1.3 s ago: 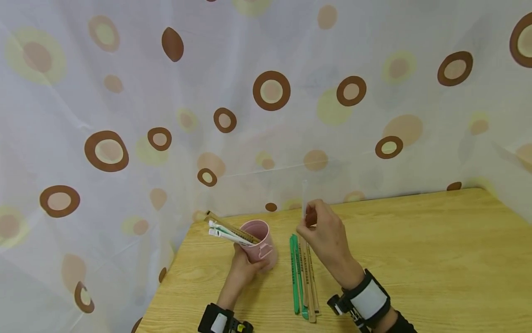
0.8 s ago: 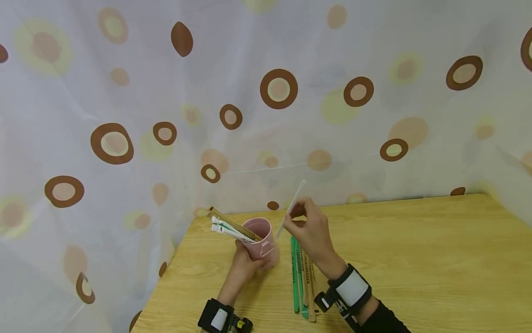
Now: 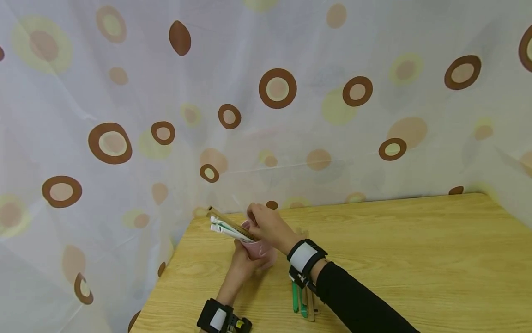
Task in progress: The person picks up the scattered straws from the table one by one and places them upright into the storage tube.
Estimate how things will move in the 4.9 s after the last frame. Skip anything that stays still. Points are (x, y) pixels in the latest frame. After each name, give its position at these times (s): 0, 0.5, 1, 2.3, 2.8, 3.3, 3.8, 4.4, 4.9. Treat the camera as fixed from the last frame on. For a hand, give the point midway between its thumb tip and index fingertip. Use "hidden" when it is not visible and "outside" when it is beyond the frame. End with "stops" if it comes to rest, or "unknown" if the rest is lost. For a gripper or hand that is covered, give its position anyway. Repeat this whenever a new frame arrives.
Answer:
thin translucent white straw: (246, 217) (237, 226) stops
brown paper-wrapped straw: (313, 272) (313, 272) (313, 272) (316, 269) (318, 266) (319, 263) (315, 234) (321, 216) (322, 209)
right hand: (257, 220) (258, 220) (296, 225) (321, 257) (322, 258) (320, 256) (320, 235) (324, 215) (327, 209)

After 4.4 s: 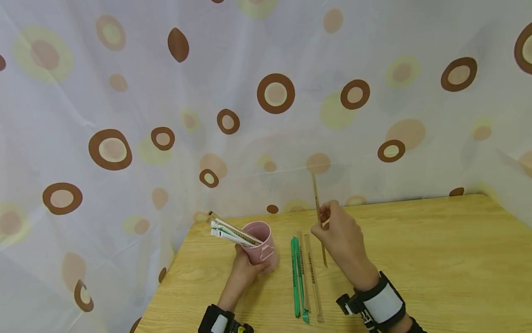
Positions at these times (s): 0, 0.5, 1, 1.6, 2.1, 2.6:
brown paper-wrapped straw: (320, 220) (321, 213) (322, 213) (316, 214) (288, 211) (267, 211)
right hand: (324, 218) (326, 213) (326, 212) (320, 214) (294, 214) (272, 213)

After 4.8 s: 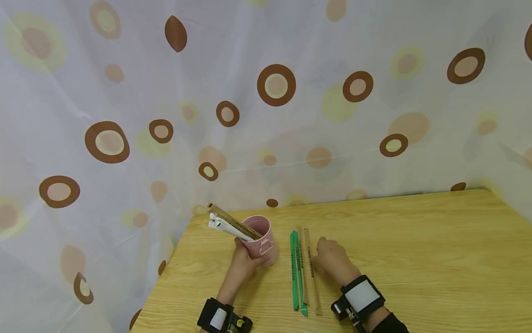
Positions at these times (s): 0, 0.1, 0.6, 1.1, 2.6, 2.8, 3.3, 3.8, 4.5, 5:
brown paper-wrapped straw: (313, 271) (313, 271) (317, 270) (317, 267) (310, 218) (309, 215) (307, 211) (290, 210) (258, 211) (244, 215)
right hand: (320, 253) (320, 256) (319, 261) (318, 258) (315, 217) (314, 215) (312, 215) (294, 214) (266, 212) (256, 218)

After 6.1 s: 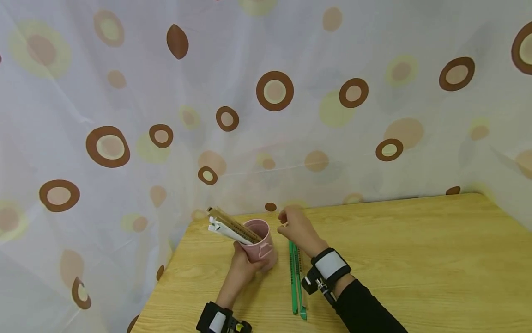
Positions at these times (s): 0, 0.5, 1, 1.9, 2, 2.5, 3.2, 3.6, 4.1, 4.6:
brown paper-wrapped straw: (301, 269) (301, 269) (303, 268) (306, 268) (307, 267) (307, 258) (304, 222) (305, 211) (303, 210) (296, 207)
right hand: (285, 221) (307, 256) (309, 260) (308, 262) (309, 261) (308, 252) (309, 224) (310, 216) (308, 217) (299, 217)

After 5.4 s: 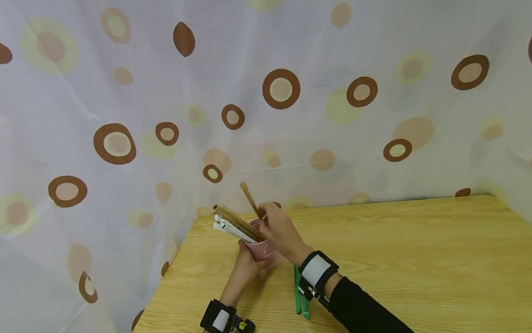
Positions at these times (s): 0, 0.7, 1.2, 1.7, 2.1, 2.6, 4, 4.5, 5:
brown paper-wrapped straw: (256, 209) (240, 225) stops
green wrapped straw: (303, 281) (303, 281) (303, 281) (303, 281) (304, 277) (305, 277) (304, 255) (304, 243) (305, 228)
right hand: (266, 215) (260, 227) (271, 222) (307, 243) (308, 260) (308, 263) (308, 249) (307, 236) (310, 225)

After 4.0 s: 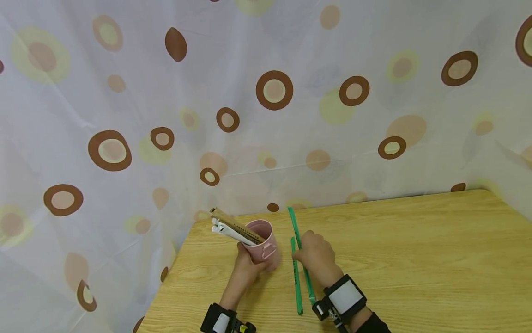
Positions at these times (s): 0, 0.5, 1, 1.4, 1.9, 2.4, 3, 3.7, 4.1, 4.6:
green wrapped straw: (302, 255) (301, 243) (301, 228) (300, 218) (300, 215) (295, 213) (274, 219) (243, 222) (239, 225) (244, 228)
right hand: (306, 249) (304, 236) (307, 225) (308, 220) (306, 217) (300, 216) (276, 219) (256, 225) (258, 230) (280, 220)

